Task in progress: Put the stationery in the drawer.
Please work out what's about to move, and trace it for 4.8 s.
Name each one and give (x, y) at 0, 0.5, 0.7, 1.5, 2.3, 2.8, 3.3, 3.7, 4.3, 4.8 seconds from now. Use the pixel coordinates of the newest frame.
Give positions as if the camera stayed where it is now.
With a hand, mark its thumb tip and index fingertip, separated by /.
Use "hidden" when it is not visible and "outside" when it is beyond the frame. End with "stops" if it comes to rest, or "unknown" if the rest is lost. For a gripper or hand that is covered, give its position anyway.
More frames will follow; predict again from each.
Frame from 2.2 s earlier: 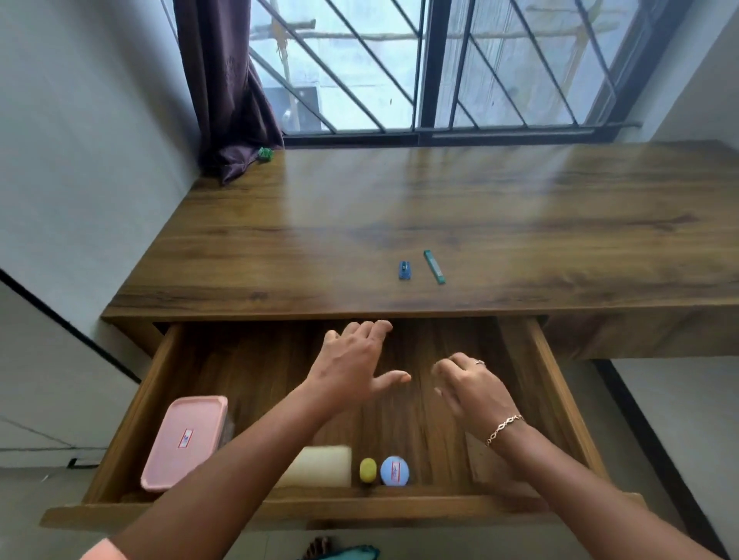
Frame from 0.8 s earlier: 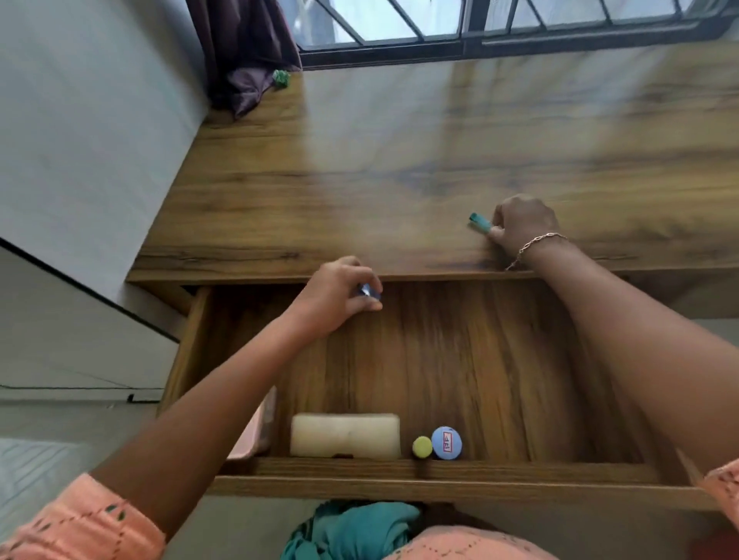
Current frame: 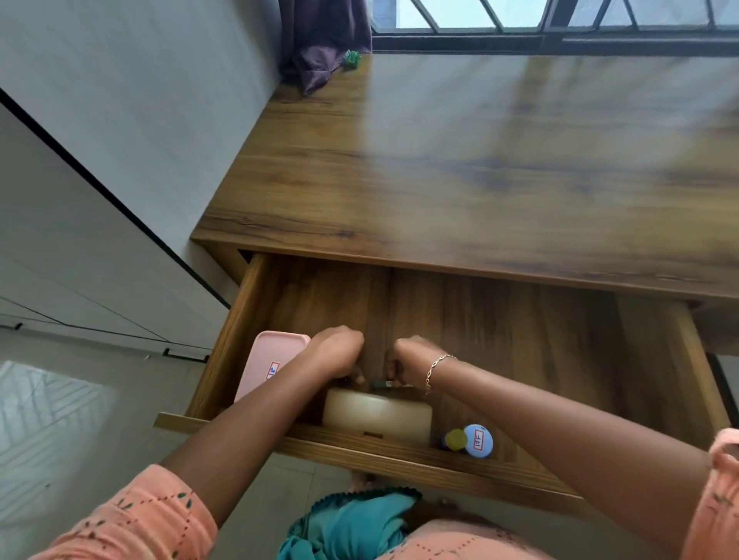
small blue sharpener: (373, 346) (344, 385) (344, 385) (344, 385) hidden hidden hidden hidden hidden hidden
wooden desk drawer: (462, 375) (462, 375) (462, 375) (462, 404) (456, 354) (447, 307) (448, 294) (449, 292) (435, 300) (435, 300)
left hand: (357, 380)/(348, 361) (363, 351)/(359, 345) (392, 366)/(375, 349) (440, 398)/(412, 369) (469, 349)/(443, 275) (463, 299)/(441, 250) (458, 272)/(448, 247) (454, 273)/(449, 252) (464, 285)/(451, 227) (504, 288)/(490, 217)
right hand: (401, 376)/(392, 376) (404, 353)/(409, 350) (452, 369)/(450, 357) (439, 455)/(454, 392) (439, 346)/(464, 289) (443, 307)/(466, 252) (454, 282)/(459, 248) (459, 269)/(460, 245) (461, 315)/(483, 270) (508, 312)/(533, 224)

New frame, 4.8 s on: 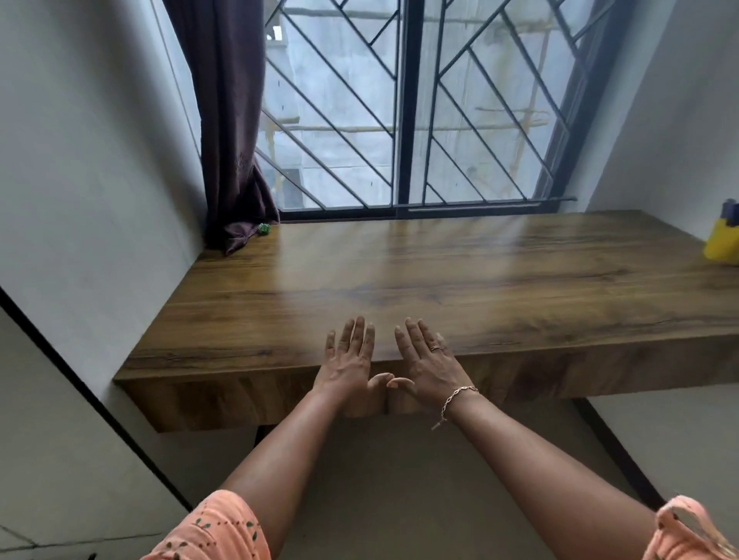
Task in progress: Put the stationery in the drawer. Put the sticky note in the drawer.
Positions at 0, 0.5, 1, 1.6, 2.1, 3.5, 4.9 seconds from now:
left hand: (389, 369)/(369, 320) (422, 434)/(414, 368) outside/(588, 550) outside outside outside outside
right hand: (387, 381)/(397, 320) (413, 437)/(447, 409) outside unknown

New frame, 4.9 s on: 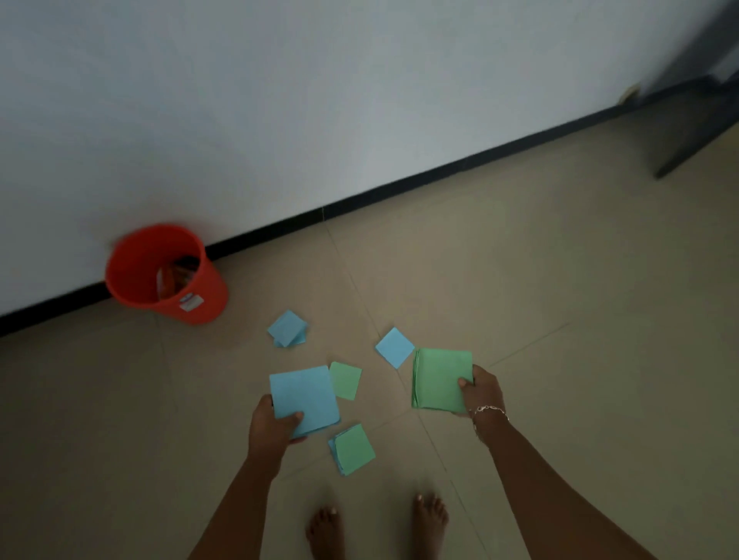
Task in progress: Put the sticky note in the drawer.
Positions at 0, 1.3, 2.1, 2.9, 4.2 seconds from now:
green sticky note stack: (442, 380) outside hidden hidden hidden
right hand: (464, 382)/(461, 371) outside unknown

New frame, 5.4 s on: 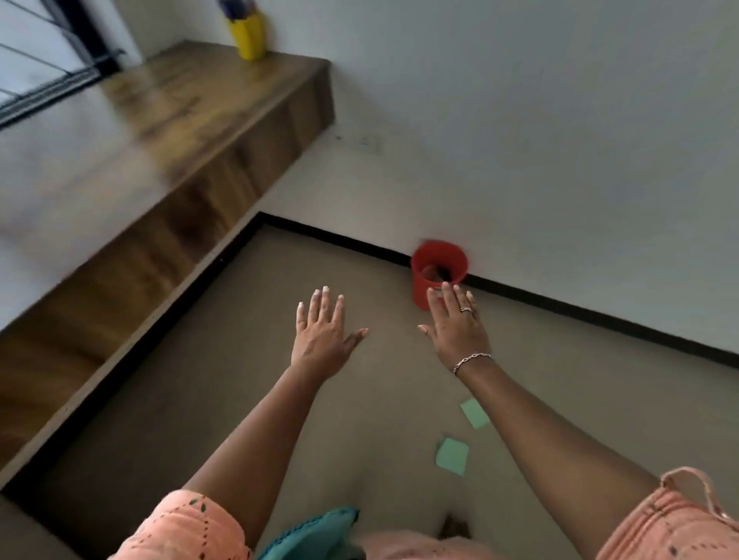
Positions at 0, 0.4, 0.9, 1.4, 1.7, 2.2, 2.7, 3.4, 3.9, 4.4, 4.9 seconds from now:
green sticky note pad: (475, 412) (475, 412) (475, 412) (475, 412) (475, 412) (481, 417) (494, 405) (507, 290) (362, 277) (107, 331) outside
blue sticky note pad: hidden (535, 428) (535, 428) (535, 428) (535, 428) (531, 431) (555, 421) (590, 284) (437, 250) (199, 275) outside
left hand: (371, 326)/(345, 290) (495, 327)/(472, 293) (503, 333)/(490, 318) (486, 387)/(474, 377) (477, 407)/(467, 395) (474, 415)/(466, 399) (490, 409)/(486, 400) (498, 300)/(488, 291) (352, 288)/(343, 282) (88, 343)/(71, 341) outside
right hand: (435, 353)/(445, 314) (589, 367)/(606, 346) (628, 398)/(640, 392) (564, 425)/(571, 420) (549, 437)/(555, 432) (531, 438)/(548, 437) (569, 431)/(567, 425) (609, 293)/(596, 285) (456, 252)/(445, 249) (229, 273)/(219, 272) (34, 289)/(16, 282)

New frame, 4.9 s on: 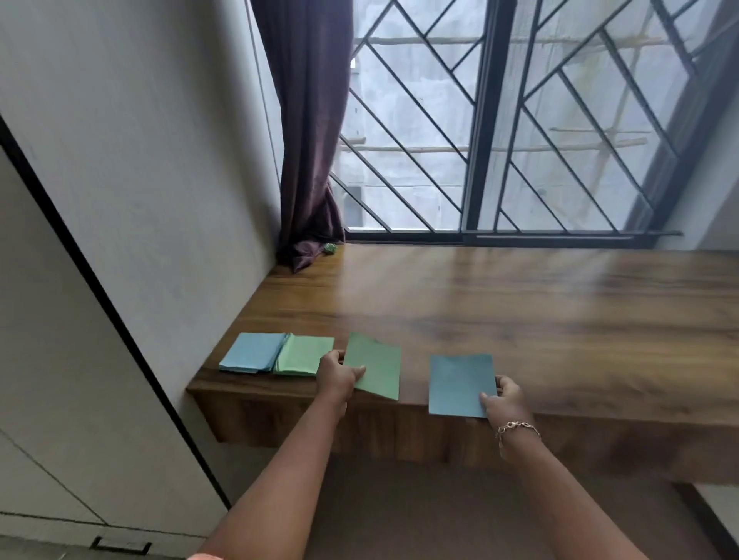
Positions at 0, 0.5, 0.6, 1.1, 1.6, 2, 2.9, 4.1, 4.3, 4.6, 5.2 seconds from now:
green sticky note pad: (373, 366) (353, 328) (351, 317) (329, 312) (365, 323) (414, 350) (420, 357) stops
blue sticky note pad: (462, 384) (420, 357) (402, 354) (362, 353) stops
left hand: (364, 371)/(353, 359) (346, 338)/(334, 331) (344, 327)/(332, 321) (323, 321)/(315, 317) (358, 333)/(348, 327) (376, 341)/(370, 332) (416, 364)/(403, 329) outside unknown
right hand: (483, 399)/(479, 382) (435, 367)/(432, 354) (421, 365)/(418, 353) (374, 358)/(385, 349) (395, 316)/(397, 331) (435, 359)/(433, 352) (467, 400)/(484, 368) unknown

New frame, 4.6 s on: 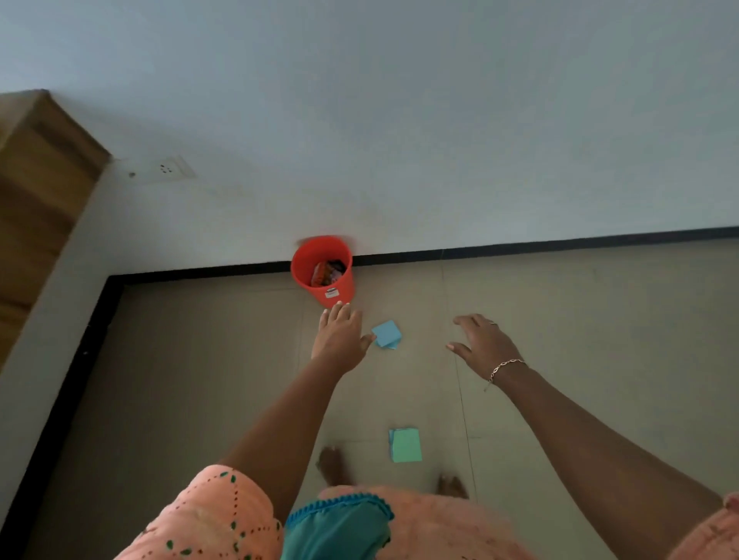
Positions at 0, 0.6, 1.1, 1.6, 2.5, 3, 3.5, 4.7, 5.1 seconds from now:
blue sticky note stack: (387, 334) (387, 334) (387, 334) (389, 333) (377, 289) (253, 237) outside outside outside
green and blue sticky note stack: (405, 445) (405, 445) (402, 443) (399, 445) (401, 329) (323, 249) (147, 325) outside outside
left hand: (371, 329)/(356, 305) (380, 355)/(370, 361) (382, 341)/(376, 355) (385, 342)/(385, 342) (361, 308)/(364, 305) (251, 269)/(251, 265) outside outside outside
right hand: (449, 340)/(455, 317) (420, 417)/(424, 412) (402, 446)/(416, 433) (401, 455)/(408, 444) (418, 348)/(404, 331) (343, 256)/(335, 240) (188, 302)/(142, 317) outside outside

